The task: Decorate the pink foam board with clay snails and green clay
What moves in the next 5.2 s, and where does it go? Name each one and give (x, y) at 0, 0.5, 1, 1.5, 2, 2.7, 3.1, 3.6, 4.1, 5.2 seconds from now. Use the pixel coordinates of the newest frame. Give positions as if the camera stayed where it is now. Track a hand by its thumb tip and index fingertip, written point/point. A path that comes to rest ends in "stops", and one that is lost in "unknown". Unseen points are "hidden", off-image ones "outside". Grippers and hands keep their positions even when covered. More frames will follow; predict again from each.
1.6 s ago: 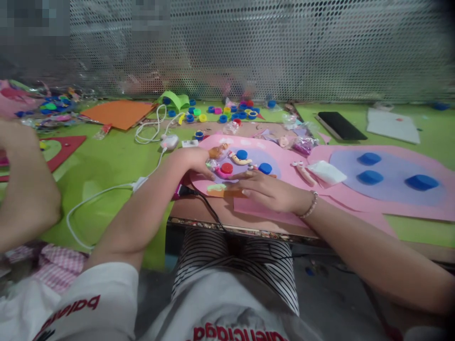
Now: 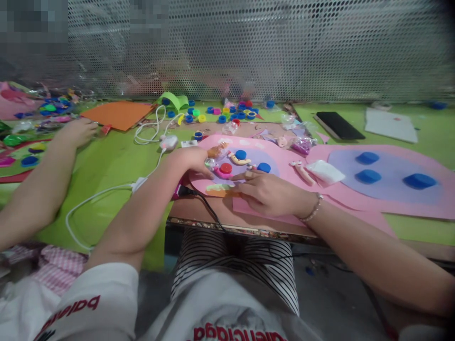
small plastic bag of green clay: (210, 165) (210, 164) (210, 164) (209, 164) (209, 164) (226, 165) (228, 165) (229, 164) (232, 171) (232, 170)
left hand: (215, 181)/(205, 166) (216, 181)/(207, 164) (215, 181)/(203, 167) (215, 181)/(204, 167) (214, 181)/(204, 167) (228, 175)/(228, 173) (230, 173)/(228, 174) (232, 172)/(231, 173) (234, 183)/(233, 182) (237, 185)/(232, 180)
right hand: (246, 196)/(231, 194) (244, 197)/(227, 190) (245, 194)/(229, 189) (245, 192)/(228, 189) (245, 192)/(229, 190) (246, 173)/(234, 166) (246, 169)/(240, 168) (244, 170)/(237, 167) (241, 176)/(233, 173) (239, 172)/(235, 173)

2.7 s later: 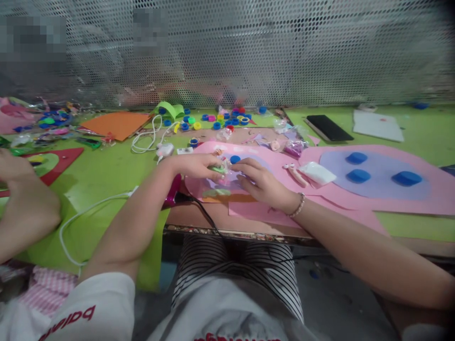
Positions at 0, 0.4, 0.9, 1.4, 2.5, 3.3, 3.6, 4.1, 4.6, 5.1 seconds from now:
small plastic bag of green clay: (220, 170) (222, 171) (223, 170) (227, 177) (226, 176) (228, 176) (221, 173) (200, 178) hidden hidden
small piece of green clay: hidden hidden hidden hidden hidden hidden (243, 162) (235, 178) (227, 192) (228, 192)
left hand: (223, 180)/(223, 178) (224, 179)/(224, 179) (227, 177)/(226, 178) (228, 188)/(228, 187) (232, 190)/(227, 186) (231, 190)/(224, 183) (225, 184)/(222, 180) (220, 180)/(196, 177) (215, 177)/(201, 171) (217, 176)/(200, 168)
right hand: (240, 178)/(227, 172) (239, 174)/(234, 173) (237, 175)/(230, 172) (235, 181)/(227, 178) (233, 178)/(229, 178) (234, 173)/(237, 176) (245, 158)/(243, 163) (233, 177)/(234, 180) (232, 192)/(230, 196) (243, 191)/(228, 192)

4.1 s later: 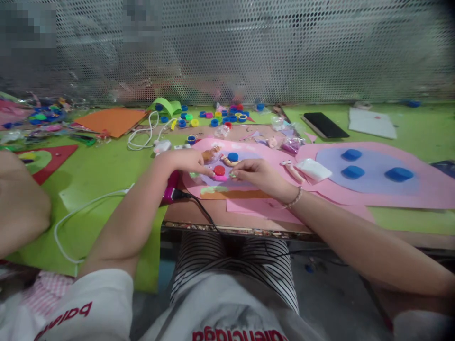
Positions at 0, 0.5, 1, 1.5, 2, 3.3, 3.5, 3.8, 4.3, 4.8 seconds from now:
small piece of green clay: (233, 174) (225, 189) (226, 189) (226, 190) (226, 190) (221, 190) stops
left hand: (218, 177)/(194, 173) (213, 174)/(199, 168) (215, 173)/(198, 165) (225, 188)/(206, 182) (224, 192)/(208, 184) (217, 194)/(199, 187) stops
right hand: (231, 173)/(232, 176) (230, 189)/(228, 192) (241, 188)/(226, 189) (247, 193)/(231, 194) (244, 199)/(246, 200) (239, 204)/(229, 193) (235, 209)/(229, 191) (241, 198)/(226, 186) (240, 196)/(226, 192) (242, 193)/(229, 193)

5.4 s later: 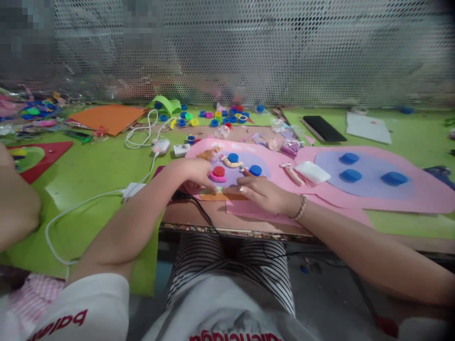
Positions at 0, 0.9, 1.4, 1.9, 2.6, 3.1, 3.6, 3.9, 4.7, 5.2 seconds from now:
right hand: (241, 188)/(229, 195) (234, 202)/(226, 190) (237, 195)/(226, 192) (234, 200)/(229, 189) (234, 199)/(224, 189) (240, 194)/(225, 185) (231, 197)/(222, 188) (244, 194)/(232, 194) (239, 189)/(237, 193) (237, 194)/(228, 189)

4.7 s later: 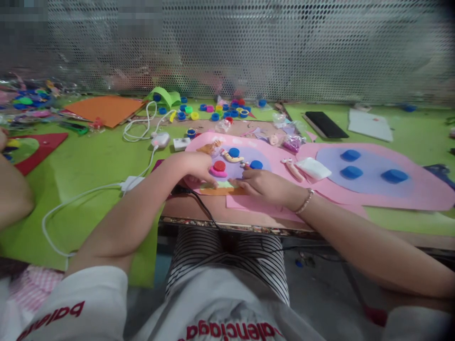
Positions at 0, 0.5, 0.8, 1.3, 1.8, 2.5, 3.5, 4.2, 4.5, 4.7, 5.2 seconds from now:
left hand: (218, 187)/(201, 183) (218, 188)/(200, 183) (219, 188)/(200, 183) (218, 188)/(200, 182) (218, 188)/(199, 183) (218, 187)/(200, 182) (216, 187)/(200, 181) (216, 188)/(200, 181) (213, 188)/(199, 182) (213, 183)/(198, 180) (199, 157)/(191, 154)
right hand: (239, 183)/(237, 188) (237, 189)/(228, 184) (237, 190)/(234, 186) (238, 188)/(228, 184) (241, 188)/(232, 186) (233, 193)/(221, 187) (234, 190)/(218, 179) (235, 189)/(220, 181) (230, 195)/(219, 187) (241, 186)/(221, 177) (232, 199)/(220, 188)

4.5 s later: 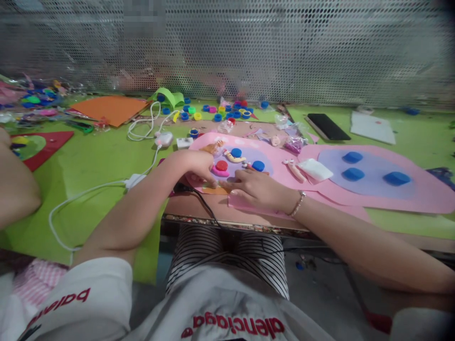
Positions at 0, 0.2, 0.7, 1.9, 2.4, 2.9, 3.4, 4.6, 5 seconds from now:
small plastic bag of green clay: hidden hidden (192, 164) (224, 155) (222, 150) (222, 152) (221, 150) (232, 154) (230, 153)
left hand: (215, 188)/(201, 182) (215, 182)/(200, 179) (202, 157)/(193, 153) (226, 151)/(222, 148) (221, 148)/(220, 147) (221, 148)/(220, 148) (219, 148)/(219, 147) (227, 151)/(225, 152) (227, 151)/(224, 151)
right hand: (231, 194)/(221, 186) (242, 185)/(223, 177) (234, 198)/(222, 187) (245, 175)/(232, 171) (236, 197)/(224, 189) (237, 191)/(224, 184) (239, 189)/(223, 177) (250, 164)/(245, 156) (253, 164)/(243, 159)

